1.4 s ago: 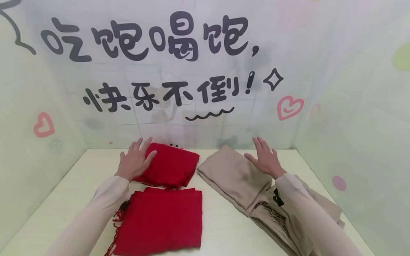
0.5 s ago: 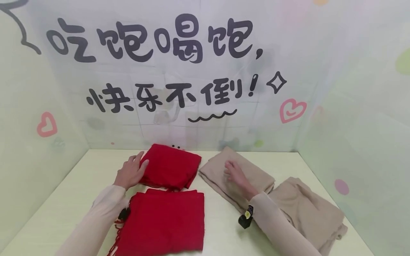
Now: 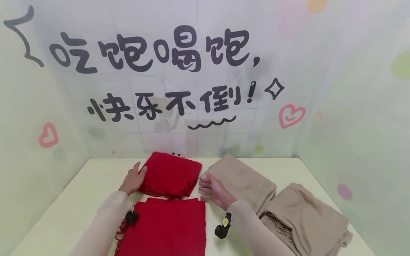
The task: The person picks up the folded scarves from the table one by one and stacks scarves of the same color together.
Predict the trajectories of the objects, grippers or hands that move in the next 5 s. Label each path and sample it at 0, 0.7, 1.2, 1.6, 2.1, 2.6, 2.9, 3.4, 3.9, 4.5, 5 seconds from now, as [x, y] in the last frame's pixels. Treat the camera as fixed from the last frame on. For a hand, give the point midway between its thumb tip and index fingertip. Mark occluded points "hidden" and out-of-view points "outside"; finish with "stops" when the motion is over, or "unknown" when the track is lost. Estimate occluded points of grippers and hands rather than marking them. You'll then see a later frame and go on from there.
folded red scarf: [170, 175] [170, 175] [170, 176] [170, 176] [171, 174] [170, 176] [169, 186] [165, 210] [161, 226] stops
left hand: [138, 165] [140, 166] [143, 173] [143, 172] [147, 166] [143, 168] [141, 178] [133, 200] [126, 223] [123, 226] [123, 229]
right hand: [199, 177] [192, 176] [184, 175] [179, 175] [184, 169] [187, 169] [188, 179] [190, 201] [187, 217] [187, 223] [187, 223]

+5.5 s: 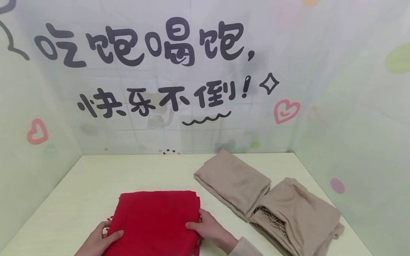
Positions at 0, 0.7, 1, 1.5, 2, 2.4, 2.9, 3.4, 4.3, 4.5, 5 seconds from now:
beige scarf with fringe: [297, 215] [297, 215] [297, 215] [297, 215] [297, 215] [297, 215] [297, 215] [297, 215] [289, 220] [284, 223] [267, 228]
left hand: [116, 227] [107, 230] [105, 229] [110, 204] [141, 186] [171, 189] [214, 209] [244, 231] [261, 231] [258, 230] [236, 225]
right hand: [181, 219] [174, 222] [179, 223] [194, 212] [216, 200] [243, 192] [273, 182] [296, 181] [292, 198] [287, 206] [275, 212]

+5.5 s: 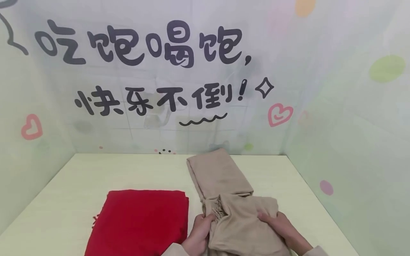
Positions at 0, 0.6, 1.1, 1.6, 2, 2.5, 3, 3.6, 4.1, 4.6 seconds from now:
beige scarf with fringe: [245, 226] [241, 226] [241, 227] [237, 223] stops
neatly folded beige scarf: [219, 175] [219, 175] [219, 175] [219, 175] [219, 175] [219, 175] [219, 175] [221, 158] [215, 163] [214, 162]
left hand: [210, 214] [196, 209] [195, 201] [197, 193] [196, 182] [189, 171] [180, 159] [188, 157] [186, 165] [184, 167]
right hand: [255, 214] [257, 222] [262, 214] [259, 199] [253, 187] [247, 181] [239, 184] [235, 190] [224, 193] [226, 184]

